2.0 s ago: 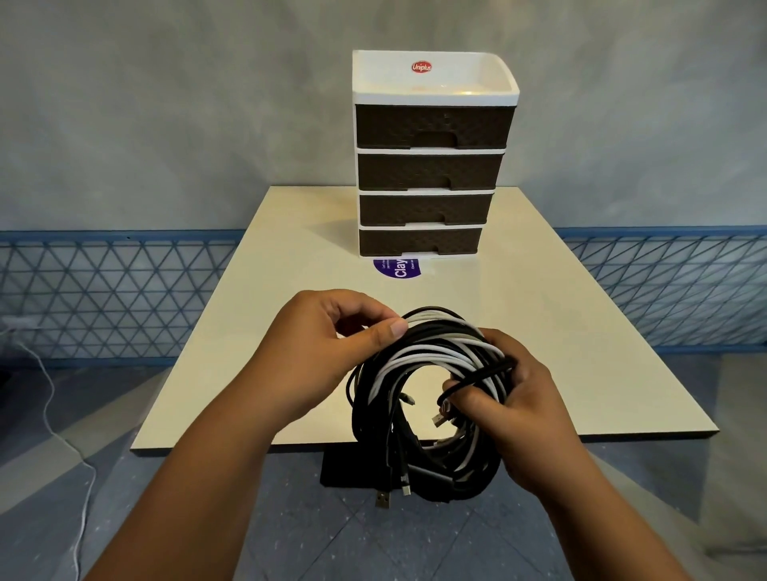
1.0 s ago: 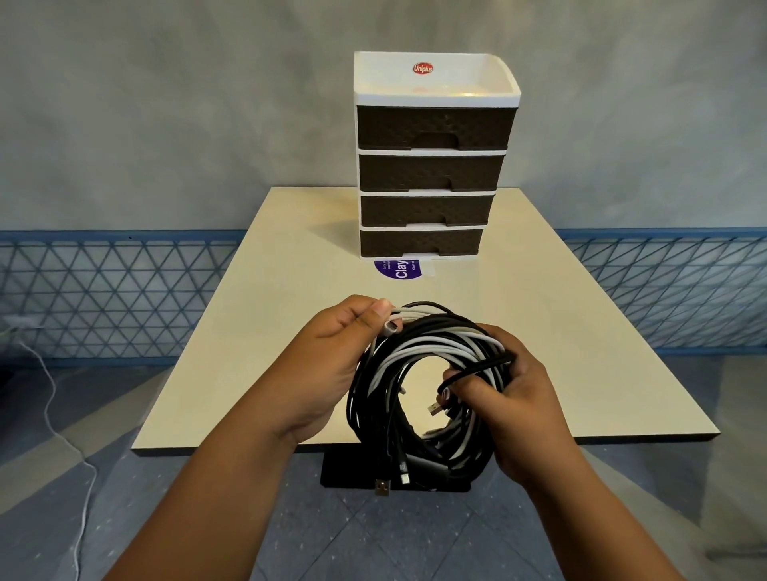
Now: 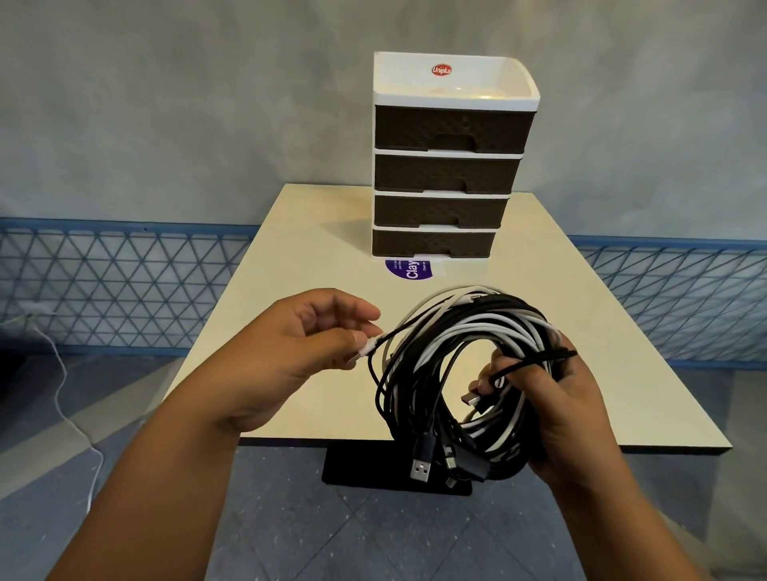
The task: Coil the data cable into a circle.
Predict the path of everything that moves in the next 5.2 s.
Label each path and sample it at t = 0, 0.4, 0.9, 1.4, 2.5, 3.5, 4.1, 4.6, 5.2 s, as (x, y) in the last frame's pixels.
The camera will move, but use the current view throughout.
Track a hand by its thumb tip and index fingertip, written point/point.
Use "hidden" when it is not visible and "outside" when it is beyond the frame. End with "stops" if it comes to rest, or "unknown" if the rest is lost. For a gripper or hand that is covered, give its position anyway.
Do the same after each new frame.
coiled bundle of black and white data cables: (467, 386) (471, 385) (475, 380) (477, 378) (463, 365) (476, 366) (487, 363) (459, 360) (435, 366)
left hand: (357, 342)/(378, 319) (373, 324)/(371, 284) (382, 348)/(394, 328) (418, 358)/(411, 319) (390, 323)/(404, 318) (405, 315)/(405, 295) (412, 336)/(413, 331) (386, 312)/(437, 340) (423, 351)/(401, 346)
right hand: (496, 366)/(492, 340) (500, 367)/(494, 336) (505, 361)/(502, 332) (502, 359)/(501, 331) (490, 354)/(489, 326) (505, 353)/(508, 325) (517, 350)/(520, 326) (486, 346)/(490, 341) (452, 343)/(467, 339)

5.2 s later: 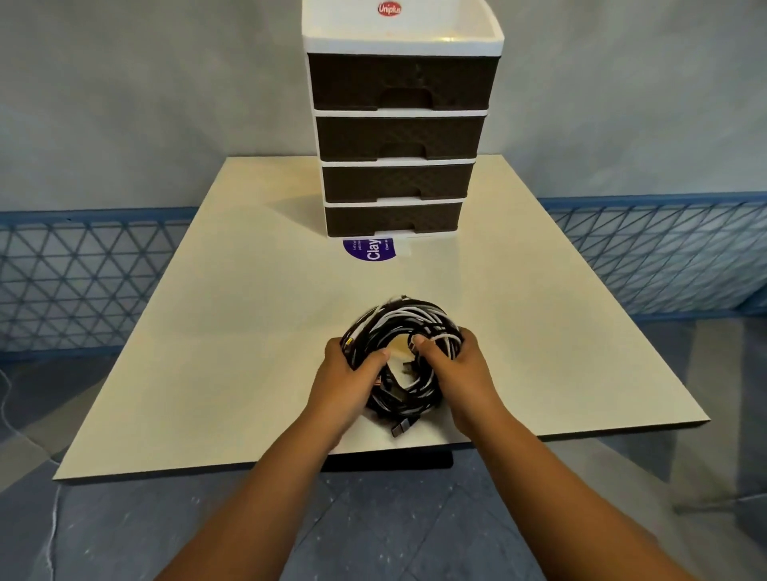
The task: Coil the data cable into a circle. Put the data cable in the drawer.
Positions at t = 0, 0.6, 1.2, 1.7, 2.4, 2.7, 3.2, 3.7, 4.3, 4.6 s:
brown plastic drawer: (393, 219) (393, 219) (393, 219) (393, 219) (393, 219) (394, 220) (399, 243) (403, 253) stops
left hand: (384, 348)/(360, 342) (365, 339)/(334, 326) (390, 359)/(355, 326) (333, 332)/(308, 312) (399, 72)/(394, 17) (396, 68)/(388, 37) (397, 65)/(389, 38) (399, 68)/(390, 36) (397, 224)/(372, 195) (371, 306)/(341, 319)
right hand: (416, 336)/(433, 328) (442, 322)/(447, 329) (436, 347)/(450, 319) (472, 315)/(480, 299) (397, 210)/(395, 220) (397, 209)/(392, 214) (401, 241)/(400, 237) (410, 251)/(405, 250) (484, 294)/(473, 296) (483, 342)/(482, 358)

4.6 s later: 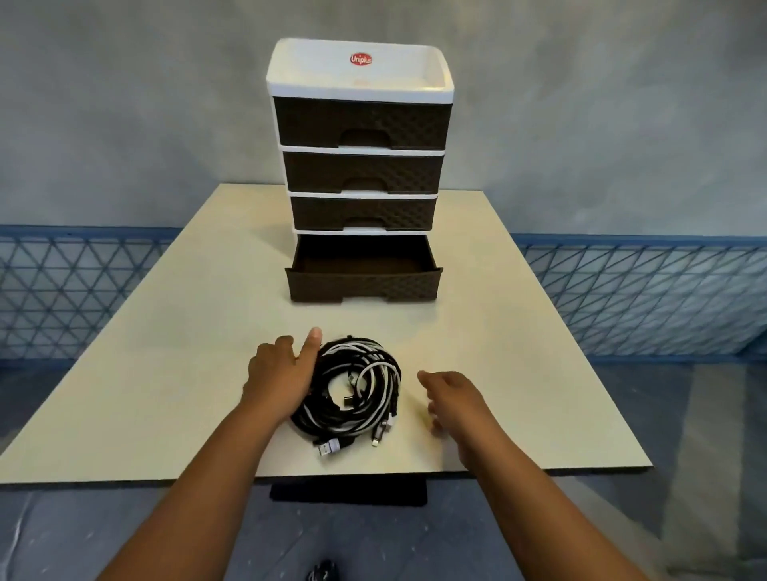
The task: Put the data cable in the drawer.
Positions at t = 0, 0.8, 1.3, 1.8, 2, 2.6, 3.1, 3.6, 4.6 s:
coiled bundle of black and white data cables: (346, 389) (362, 364) (363, 261) (365, 262) (368, 264) (367, 269) (365, 258) (362, 260) (360, 241)
brown plastic drawer: (364, 284) (364, 284) (364, 284) (364, 284) (364, 284) (364, 284) (364, 284) (364, 284) (366, 268)
left hand: (314, 330)/(292, 342) (331, 346)/(328, 345) (333, 235)/(330, 241) (343, 238)/(350, 252) (346, 242)/(354, 253) (343, 245)/(337, 252) (357, 257)/(342, 243) (348, 268)/(330, 251) (306, 270)/(301, 266)
right hand: (421, 371)/(423, 388) (377, 367)/(381, 374) (370, 252)/(370, 258) (380, 240)/(378, 245) (381, 241)/(380, 245) (374, 244)/(383, 261) (379, 268)/(379, 255) (370, 271)/(373, 261) (417, 267)/(427, 254)

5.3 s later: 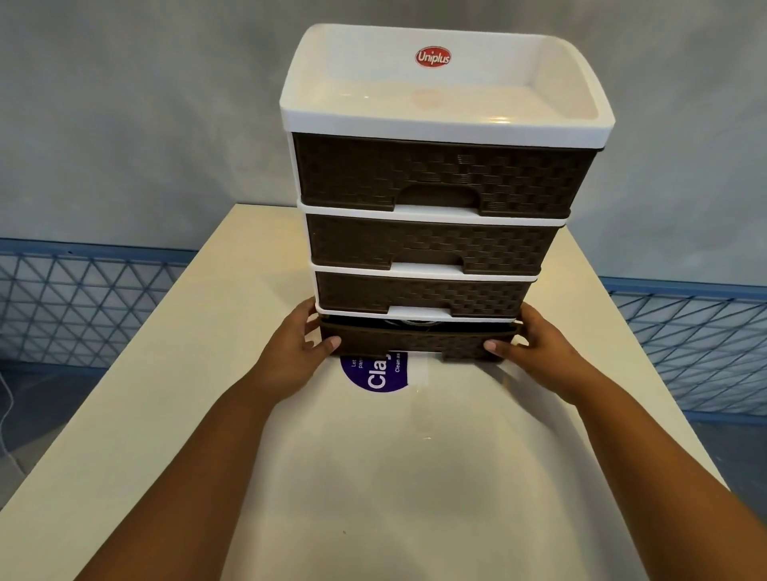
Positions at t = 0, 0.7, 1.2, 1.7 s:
left hand: (339, 334)/(328, 294) (341, 332)/(327, 294) (330, 318)/(320, 301) (344, 345)/(322, 327)
right hand: (485, 341)/(496, 299) (489, 339)/(493, 302) (491, 330)/(495, 304) (485, 343)/(516, 320)

